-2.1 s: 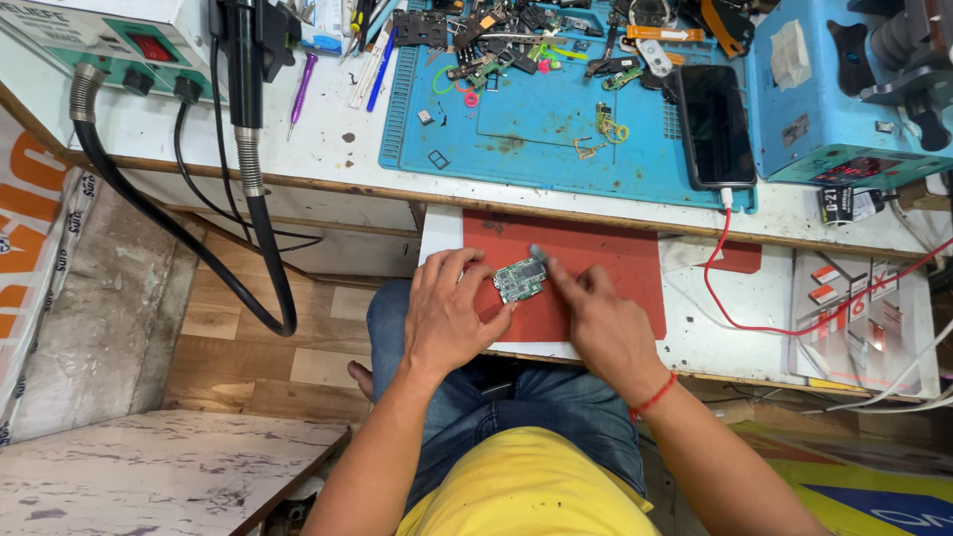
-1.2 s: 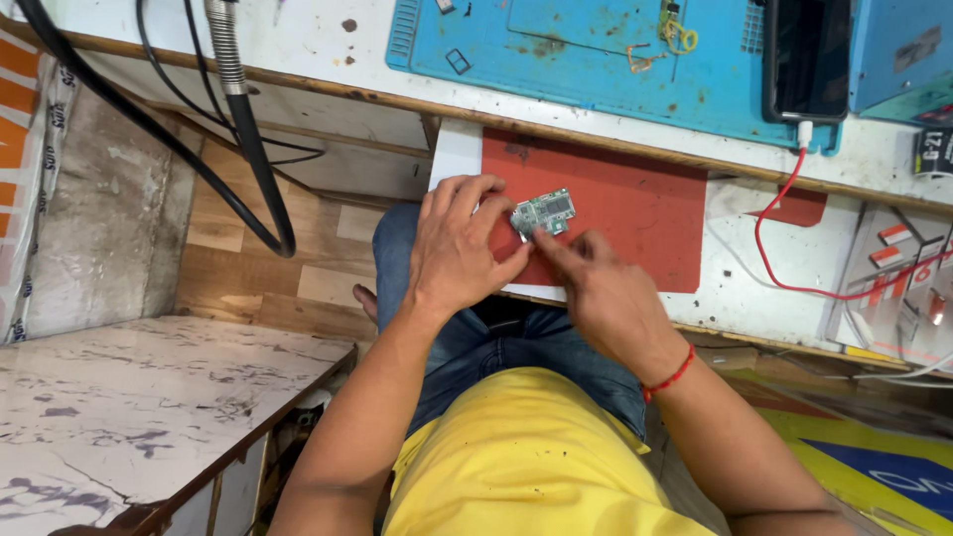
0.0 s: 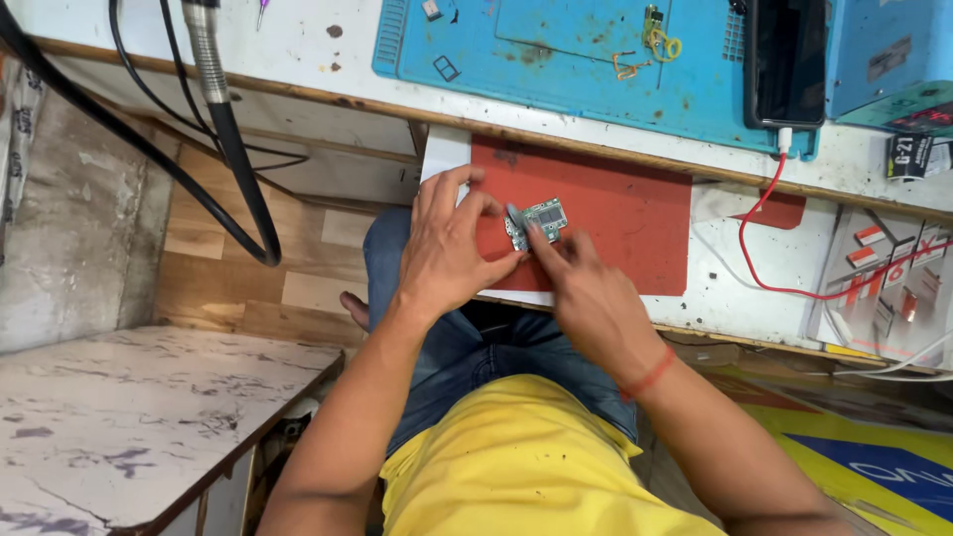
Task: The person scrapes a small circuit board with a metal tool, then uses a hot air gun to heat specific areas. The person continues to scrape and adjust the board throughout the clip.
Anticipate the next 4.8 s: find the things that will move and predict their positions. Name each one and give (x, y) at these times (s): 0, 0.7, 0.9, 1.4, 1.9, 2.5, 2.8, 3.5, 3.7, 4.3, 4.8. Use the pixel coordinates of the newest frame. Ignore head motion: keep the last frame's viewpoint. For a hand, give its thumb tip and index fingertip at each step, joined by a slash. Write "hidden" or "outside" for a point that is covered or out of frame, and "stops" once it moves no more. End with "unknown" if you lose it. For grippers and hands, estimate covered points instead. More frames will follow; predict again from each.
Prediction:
purple and teal toothbrush: (518, 219) (557, 193) (542, 209) (547, 196) (561, 215) (526, 237) (547, 190) (509, 223) (530, 216) (517, 234) (534, 206)
left hand: (518, 256)/(496, 215) (515, 251)/(498, 210) (513, 254)/(493, 215) (515, 253)/(493, 216) (513, 256)/(493, 218) (515, 254)/(496, 216) (519, 247)/(497, 208) (615, 404)/(598, 364) (599, 392)/(584, 353) (627, 426)/(630, 361) (516, 256)/(497, 211)
right hand: (567, 281)/(536, 226) (592, 255)/(568, 209) (587, 268)/(556, 226) (588, 260)/(565, 212) (602, 279)/(576, 226) (575, 280)/(541, 238) (589, 247)/(564, 201) (545, 280)/(528, 235) (563, 262)/(543, 227) (542, 272)/(530, 233) (577, 273)/(544, 224)

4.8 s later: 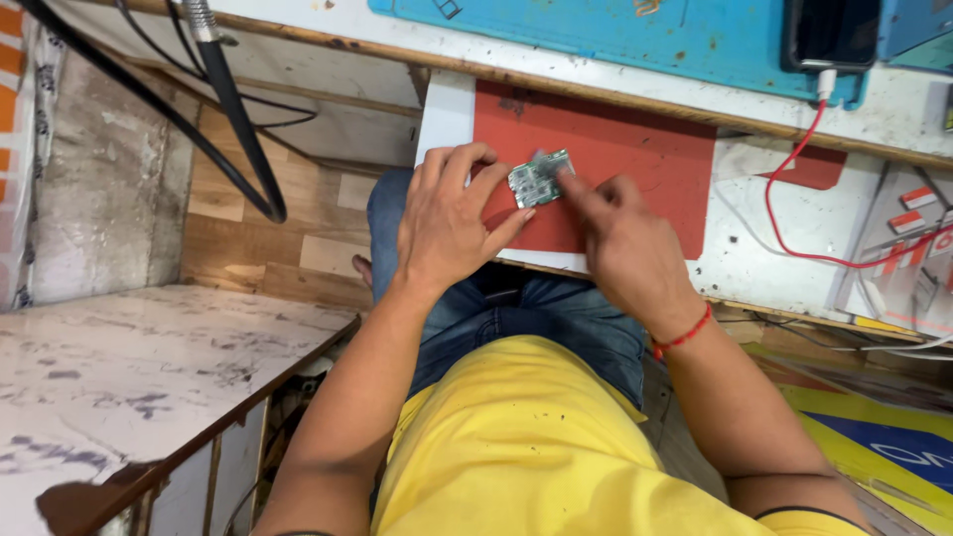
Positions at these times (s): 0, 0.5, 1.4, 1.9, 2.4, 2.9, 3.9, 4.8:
purple and teal toothbrush: (546, 164) (549, 158) (526, 196) (538, 200) (538, 181) (537, 182) (545, 164) (535, 209)
right hand: (590, 236)/(556, 183) (584, 231)/(558, 183) (575, 242)/(548, 196) (585, 246)/(556, 202) (577, 238)/(547, 192) (573, 232)/(547, 189) (588, 230)/(559, 187) (589, 253)/(552, 209)

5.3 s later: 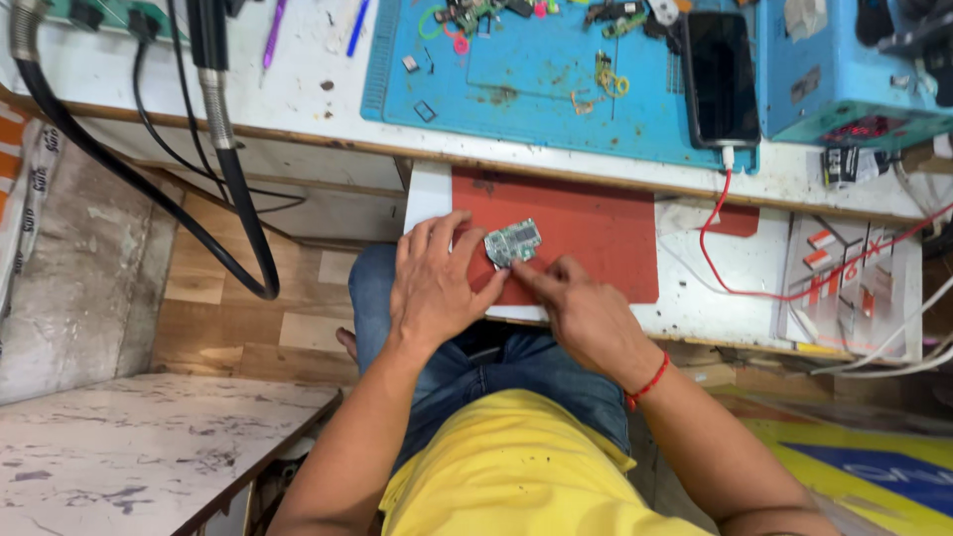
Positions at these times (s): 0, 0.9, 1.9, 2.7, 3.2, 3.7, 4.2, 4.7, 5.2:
small green circuit board: (512, 243) (512, 241) (515, 241) (519, 243) (514, 253) (514, 253) (514, 253) (514, 253) (503, 265)
purple and teal toothbrush: (503, 258) (522, 222) (518, 249) (506, 249) (630, 232) (643, 260) stops
black hot air gun with hose: (209, 33) (209, 33) (209, 33) (209, 33) (209, 33) outside (548, 296) (414, 300) (407, 286)
left hand: (499, 276)/(479, 233) (501, 272)/(484, 237) (499, 275)/(481, 236) (501, 276)/(482, 236) (304, 109)/(224, 69) outside (534, 425)/(513, 409) (428, 290)/(436, 269) (426, 275)/(436, 259)
right hand: (561, 295)/(528, 253) (570, 282)/(539, 235) (568, 287)/(535, 240) (553, 284)/(524, 243) (637, 261)/(637, 234) (654, 281)/(679, 240) (554, 306)/(565, 282) (566, 280)/(576, 241) (536, 269)/(517, 231)

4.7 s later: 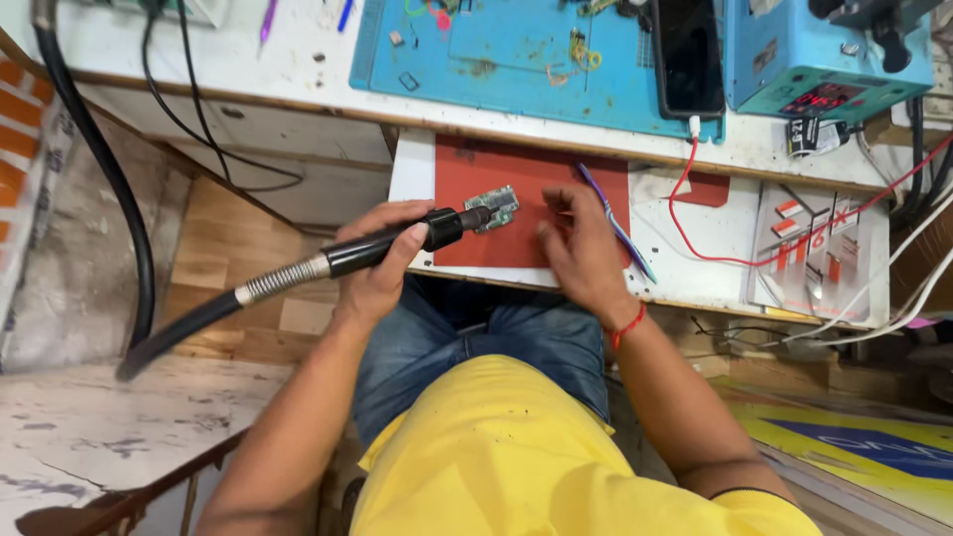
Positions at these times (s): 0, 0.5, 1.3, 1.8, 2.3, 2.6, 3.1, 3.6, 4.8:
small green circuit board: (493, 207) (481, 219) (476, 194) (476, 201) (480, 197) (482, 200) stops
black hot air gun with hose: (399, 240) (393, 231) (384, 218) (395, 233) (403, 236) (393, 234) (395, 230) (394, 233) (402, 239)
left hand: (411, 229)/(420, 214) (410, 220)/(420, 209) (396, 203)/(400, 189) (410, 211)/(410, 198) (407, 212)/(408, 200) (412, 219)/(412, 208) (418, 222)/(415, 209) stops
right hand: (538, 232)/(547, 196) (513, 227)/(496, 192) (503, 202)/(494, 171) (504, 205)/(492, 177) (505, 203)/(495, 173) (508, 207)/(498, 178) (509, 208)/(498, 178) (509, 207)/(498, 177) (515, 212)/(500, 184)

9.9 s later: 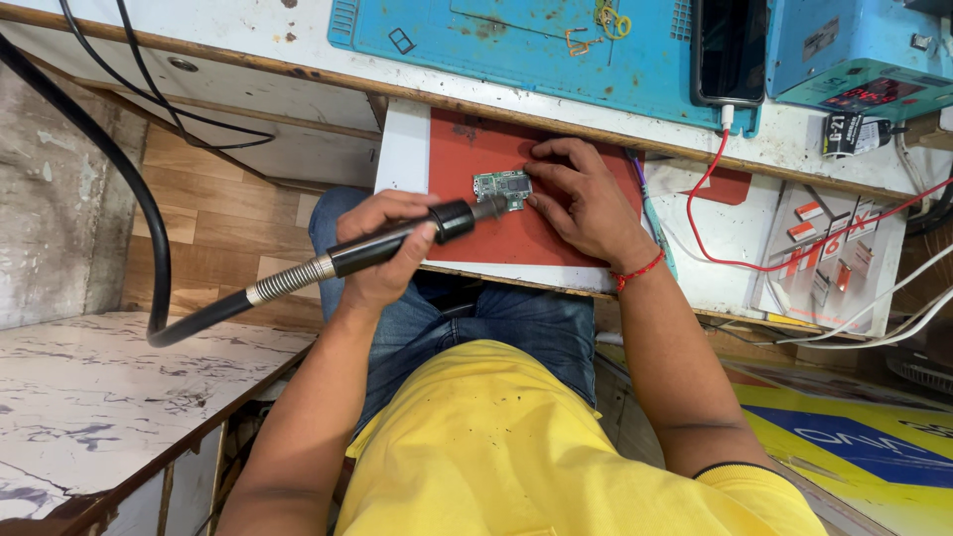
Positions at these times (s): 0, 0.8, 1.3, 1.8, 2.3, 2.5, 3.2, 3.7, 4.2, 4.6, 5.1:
black hot air gun with hose: (410, 235) (403, 244) (399, 244) (395, 252) (398, 251) (392, 252) (397, 243) (399, 245) (400, 242) (391, 242) (396, 256)
left hand: (435, 230)/(426, 216) (429, 230)/(417, 216) (428, 236)/(415, 220) (423, 238)/(411, 224) (421, 238)/(407, 224) (416, 234)/(405, 224) (418, 233)/(409, 216) (425, 232)/(413, 214) (430, 238)/(417, 219) (415, 232)/(405, 221) (413, 235)/(402, 224)
right hand: (530, 200)/(526, 166) (530, 205)/(512, 170) (526, 208)/(512, 169) (523, 205)/(508, 171) (527, 204)/(512, 174) (533, 202)/(517, 171) (532, 207)/(515, 171) (530, 205)/(515, 172) (528, 205)/(516, 174) (529, 219)/(513, 171) (533, 221)/(516, 175)

